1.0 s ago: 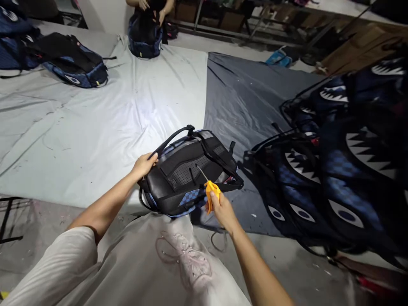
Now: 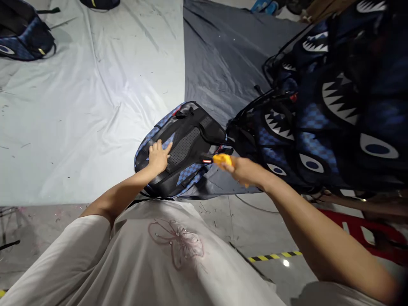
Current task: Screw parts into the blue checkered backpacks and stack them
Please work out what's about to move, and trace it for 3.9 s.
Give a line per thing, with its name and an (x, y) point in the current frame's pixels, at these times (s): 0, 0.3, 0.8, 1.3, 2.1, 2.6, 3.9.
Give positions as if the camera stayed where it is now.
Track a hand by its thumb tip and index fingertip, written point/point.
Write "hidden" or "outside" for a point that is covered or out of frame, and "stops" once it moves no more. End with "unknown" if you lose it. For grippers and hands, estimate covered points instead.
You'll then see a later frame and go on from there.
yellow air blow gun with metal nozzle: (222, 160) (235, 172) (247, 173) (234, 173) (195, 188) hidden (209, 221)
blue checkered shark backpack: (180, 151) (181, 147) (185, 144) (186, 144) (184, 143) (179, 141) (192, 138)
left hand: (171, 154)/(173, 144) (183, 190)/(187, 172) (189, 179)/(193, 169) (192, 179)/(194, 169) (156, 153)/(163, 153) (156, 145)/(166, 149) (165, 146)/(173, 152)
right hand: (222, 160)/(225, 159) (234, 175)/(235, 176) (243, 180)/(243, 178) (232, 176)/(235, 177) (194, 196)/(199, 191) unknown

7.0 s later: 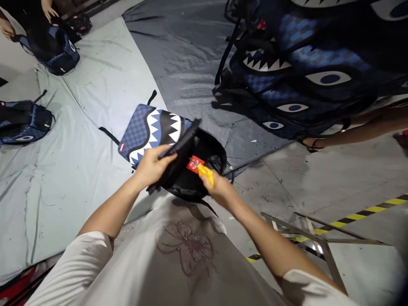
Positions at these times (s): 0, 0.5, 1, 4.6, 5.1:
yellow air blow gun with metal nozzle: (205, 173) (213, 161) (219, 150) (164, 148) (141, 146)
blue checkered shark backpack: (172, 151) (186, 161) (182, 157) (191, 108) (191, 108)
blue checkered shark backpack: (24, 122) (24, 122) (24, 122) (115, 158) (103, 188)
left hand: (176, 154)/(180, 153) (183, 145)/(189, 149) (184, 140)/(182, 145) (136, 179)/(122, 171) (112, 193)/(132, 202)

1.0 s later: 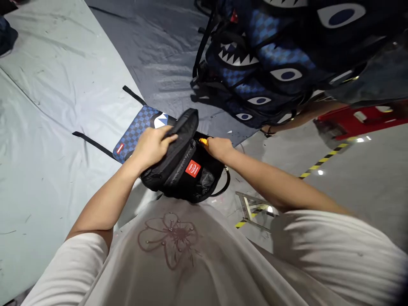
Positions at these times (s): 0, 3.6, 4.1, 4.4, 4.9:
yellow air blow gun with metal nozzle: (204, 142) (151, 146) (124, 145) (130, 173) (157, 133)
blue checkered shark backpack: (169, 153) (173, 101) stops
blue checkered shark backpack: (7, 37) (107, 159) (103, 187) (100, 184) (95, 183)
left hand: (174, 135)/(172, 141) (122, 182)/(103, 176) (94, 202)/(120, 208) (114, 197)/(108, 189) (151, 186)/(141, 173)
right hand: (207, 146)/(210, 146) (150, 151)/(153, 149) (128, 162)/(135, 157) (126, 180)/(132, 172) (158, 150)/(168, 145)

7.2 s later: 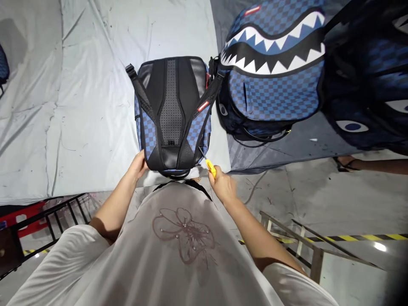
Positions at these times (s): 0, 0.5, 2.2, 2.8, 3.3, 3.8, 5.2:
yellow air blow gun with metal nozzle: (211, 167) (209, 166) (202, 184) (201, 178) hidden hidden (204, 160)
blue checkered shark backpack: (173, 114) (172, 110) (167, 113) (140, 97) (187, 132) (181, 133) (183, 123)
left hand: (148, 148)/(152, 147) (132, 136)/(154, 136) (185, 172)/(186, 171) (151, 132)/(153, 123) (212, 162)/(202, 161) (181, 110)/(177, 114) (185, 94)/(175, 107)
right hand: (209, 172)/(211, 170) (207, 170)/(212, 169) (200, 189)/(204, 187) (199, 183)/(197, 179) unknown

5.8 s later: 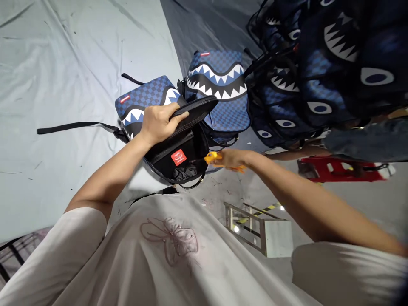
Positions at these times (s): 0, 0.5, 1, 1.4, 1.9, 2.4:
yellow air blow gun with metal nozzle: (215, 158) (222, 161) (213, 153) (260, 131) (248, 148) (265, 162)
blue checkered shark backpack: (164, 129) (169, 130) (171, 145) (199, 109) (234, 72) (257, 94)
left hand: (187, 113)/(176, 118) (186, 142)/(180, 138) (155, 150)/(143, 150) (152, 120)/(149, 119) (211, 79)/(205, 86) (239, 117)/(228, 114)
right hand: (211, 162)/(220, 160) (218, 163)/(224, 169) (200, 147)/(200, 149) (247, 131)/(242, 120) (244, 141)/(241, 144) (260, 156)/(258, 157)

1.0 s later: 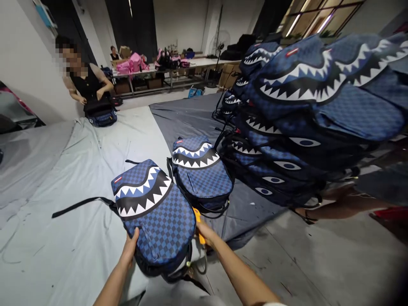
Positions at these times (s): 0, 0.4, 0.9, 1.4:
yellow air blow gun with metal nozzle: (199, 223) (224, 200) (241, 214) (273, 232)
blue checkered shark backpack: (155, 217) (162, 187) (199, 152) (215, 167)
left hand: (139, 223)/(134, 221) (132, 198)/(133, 195) (183, 159)/(182, 162) (211, 185)/(203, 182)
right hand: (184, 216)/(186, 219) (209, 202)/(207, 190) (233, 206)/(233, 209) (263, 223)/(262, 224)

